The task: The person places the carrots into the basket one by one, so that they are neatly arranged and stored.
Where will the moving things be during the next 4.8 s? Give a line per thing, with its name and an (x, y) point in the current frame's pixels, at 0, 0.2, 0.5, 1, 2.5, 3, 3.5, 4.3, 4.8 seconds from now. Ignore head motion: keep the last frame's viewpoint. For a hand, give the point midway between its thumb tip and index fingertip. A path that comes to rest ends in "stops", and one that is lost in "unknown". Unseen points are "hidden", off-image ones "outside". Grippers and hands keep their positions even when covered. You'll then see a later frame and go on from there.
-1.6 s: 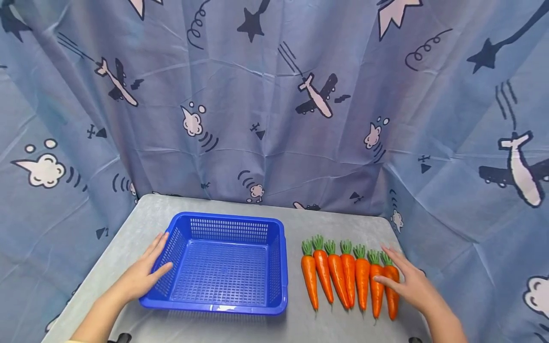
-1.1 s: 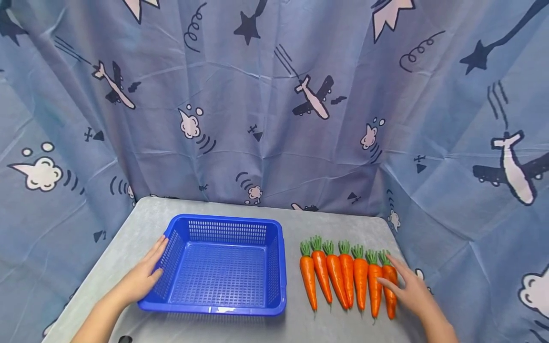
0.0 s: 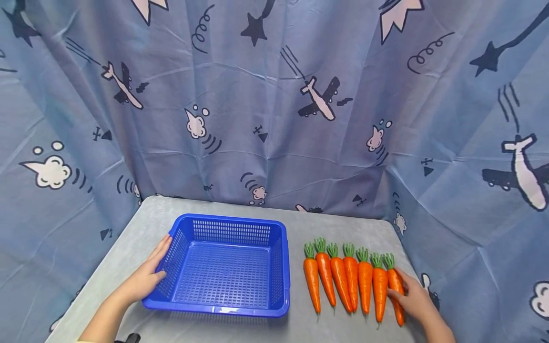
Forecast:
orange carrot with green top: (396, 289) (397, 289) (399, 289) (396, 278) (352, 250) (339, 244) (329, 242) (302, 236) (289, 236)
right hand: (398, 277) (399, 277) (403, 277) (401, 266) (360, 237) (347, 232) (336, 229) (311, 223) (298, 222)

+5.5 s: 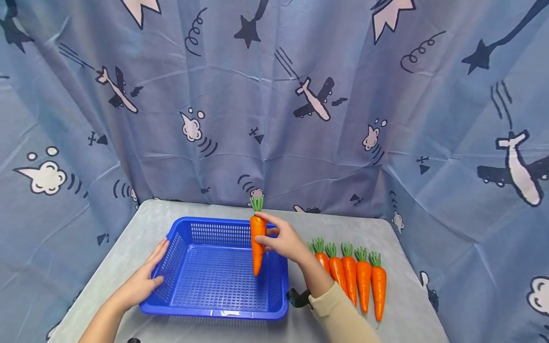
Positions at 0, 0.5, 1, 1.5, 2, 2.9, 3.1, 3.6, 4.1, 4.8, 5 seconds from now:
orange carrot with green top: (258, 238) (244, 238) (229, 240) (214, 244) (198, 253) (187, 264) (185, 267) (185, 272) stops
right hand: (264, 225) (252, 226) (237, 228) (223, 230) (207, 241) (197, 252) (195, 256) (194, 262) (197, 257) (202, 244) (206, 240)

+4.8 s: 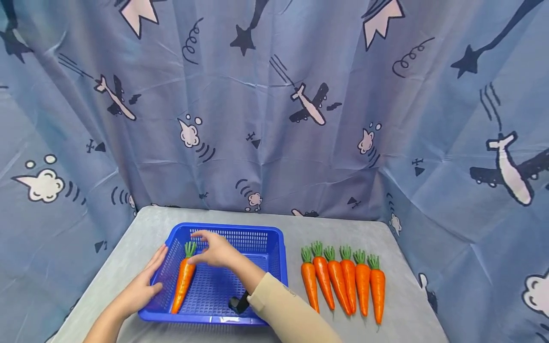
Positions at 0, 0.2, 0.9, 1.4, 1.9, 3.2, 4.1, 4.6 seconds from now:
right hand: (200, 249) (204, 245) (225, 236) (249, 235) (277, 233) (347, 235) (382, 263) (381, 271)

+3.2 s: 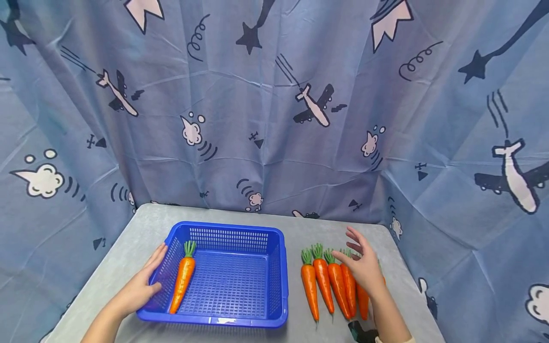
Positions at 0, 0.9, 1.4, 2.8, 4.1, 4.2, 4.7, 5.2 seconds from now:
orange carrot with green top: (379, 293) (379, 293) (378, 294) (364, 261) (316, 236) (312, 235) (288, 236) (265, 238)
right hand: (349, 238) (383, 266) (382, 275) (372, 243) (325, 223) (321, 222) (297, 222) (273, 224)

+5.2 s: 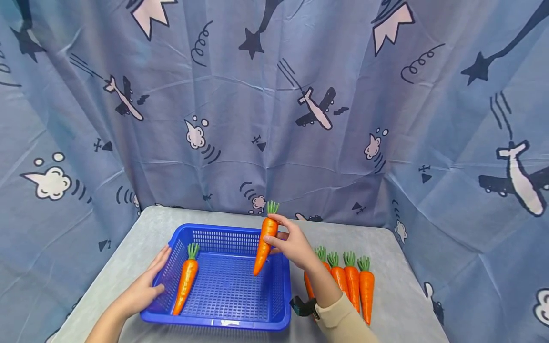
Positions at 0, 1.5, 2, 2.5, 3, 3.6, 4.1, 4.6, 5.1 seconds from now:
orange carrot with green top: (267, 240) (214, 258) (204, 273) (202, 281) stops
right hand: (275, 226) (220, 248) (211, 262) (209, 270) (211, 266) (216, 268) (225, 253) (243, 243) (270, 233)

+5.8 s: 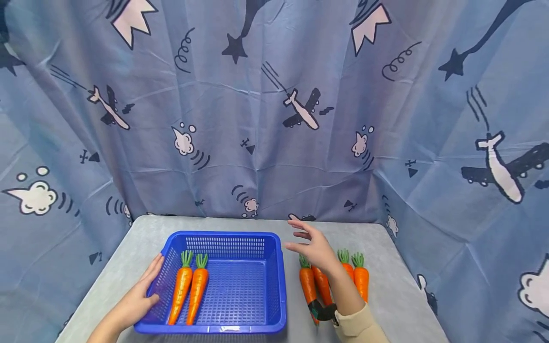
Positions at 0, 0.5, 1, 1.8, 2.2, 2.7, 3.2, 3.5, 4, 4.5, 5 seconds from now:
orange carrot with green top: (362, 283) (362, 283) (362, 283) (362, 283) (359, 286) (358, 272) (342, 258) (330, 256) (307, 250) (286, 245) (265, 245)
right hand: (296, 232) (326, 239) (352, 249) (365, 268) (365, 271) (367, 257) (353, 243) (341, 240) (319, 236) (297, 231) (275, 230)

